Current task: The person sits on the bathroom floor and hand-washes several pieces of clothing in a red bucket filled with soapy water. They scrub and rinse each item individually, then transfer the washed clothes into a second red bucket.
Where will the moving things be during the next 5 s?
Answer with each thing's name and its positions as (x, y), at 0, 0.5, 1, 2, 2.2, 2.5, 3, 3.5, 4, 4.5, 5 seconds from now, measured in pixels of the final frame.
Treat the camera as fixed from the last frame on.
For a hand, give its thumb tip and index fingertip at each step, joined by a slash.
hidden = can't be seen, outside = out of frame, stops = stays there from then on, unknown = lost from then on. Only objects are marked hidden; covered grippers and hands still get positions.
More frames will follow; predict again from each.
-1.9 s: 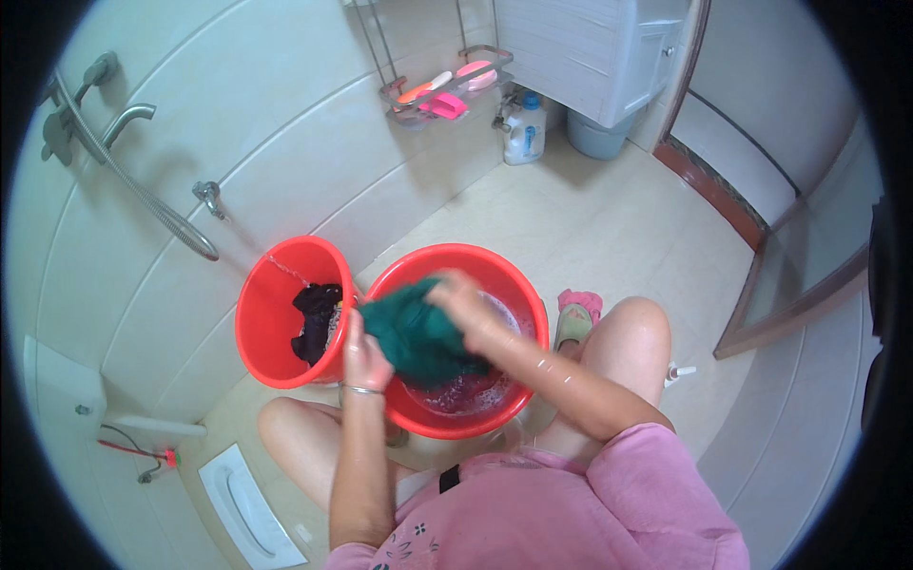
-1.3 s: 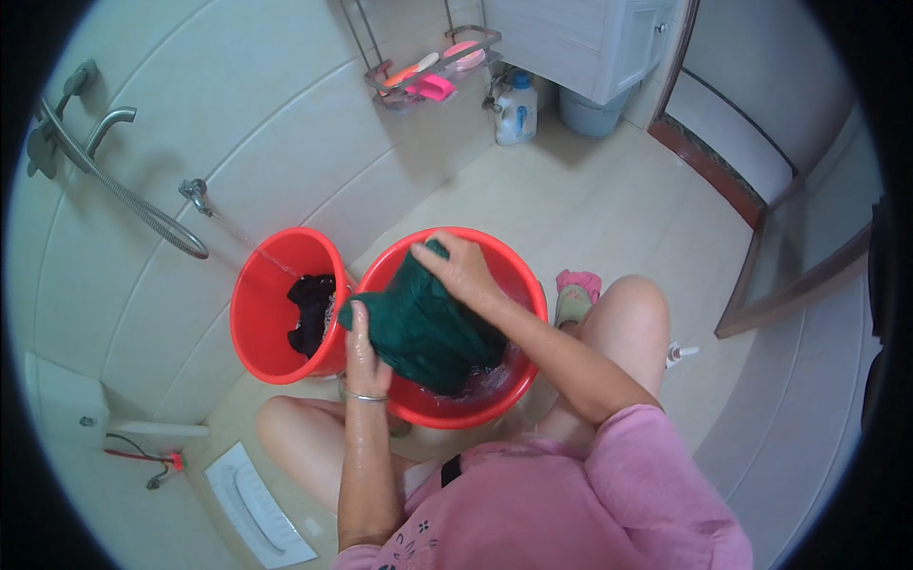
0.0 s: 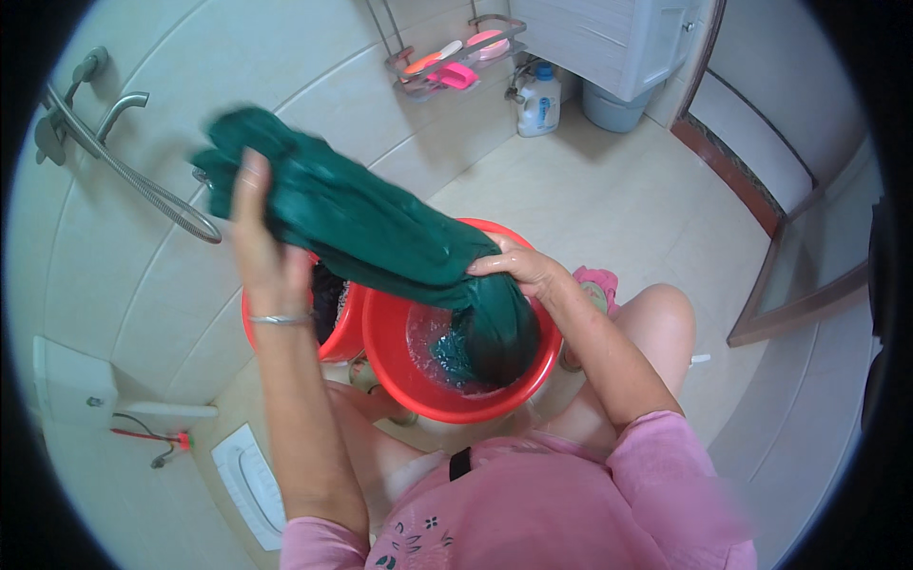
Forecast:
dark green garment: (392, 242) (485, 334) (484, 349) (442, 331) (463, 334) (469, 331) (477, 349) (441, 328) (443, 318) (465, 318) (487, 356)
left hand: (254, 162)/(266, 146) (453, 323)/(425, 307) (431, 310)/(424, 310) (417, 304)/(437, 299) (432, 312)/(445, 309) (438, 307)/(417, 299) (472, 337)/(459, 328) (410, 298)/(439, 293) (420, 304)/(441, 297) (432, 301)/(413, 295) (484, 343)/(448, 320)
right hand: (472, 265)/(447, 239) (483, 311)/(469, 287) (492, 299)/(490, 287) (396, 360)/(405, 352) (445, 291)/(455, 287) (476, 289)/(471, 260) (495, 304)/(494, 298) (390, 371)/(389, 359) (405, 340)/(415, 334) (470, 266)/(481, 257) (495, 317)/(494, 306)

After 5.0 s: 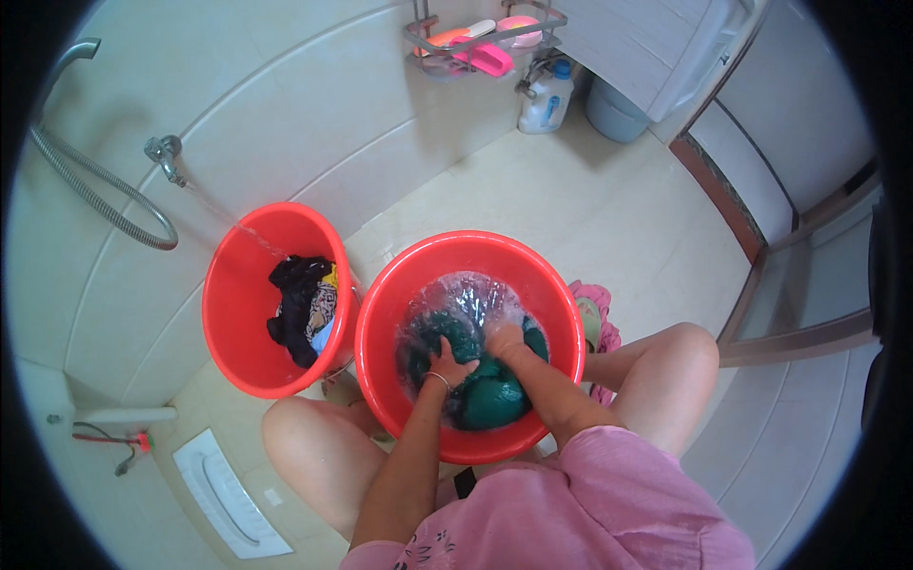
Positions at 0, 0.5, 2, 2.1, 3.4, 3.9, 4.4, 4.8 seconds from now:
dark green garment: (478, 373) (444, 358) (425, 341) (425, 342) (472, 363) (472, 369) (451, 376) (464, 348)
left hand: (478, 361)/(436, 332) (404, 328)/(440, 329) (374, 314)/(396, 295) (373, 313)/(394, 296) (422, 333)/(381, 302) (466, 369)/(443, 339) (402, 317)/(438, 319) (446, 329)/(459, 327)
right hand: (488, 331)/(486, 319) (394, 406)/(389, 389) (451, 374)/(447, 318) (459, 367)/(454, 321) (500, 292)/(492, 259) (479, 342)/(475, 316) (433, 359)/(424, 346) (449, 301)/(460, 299)

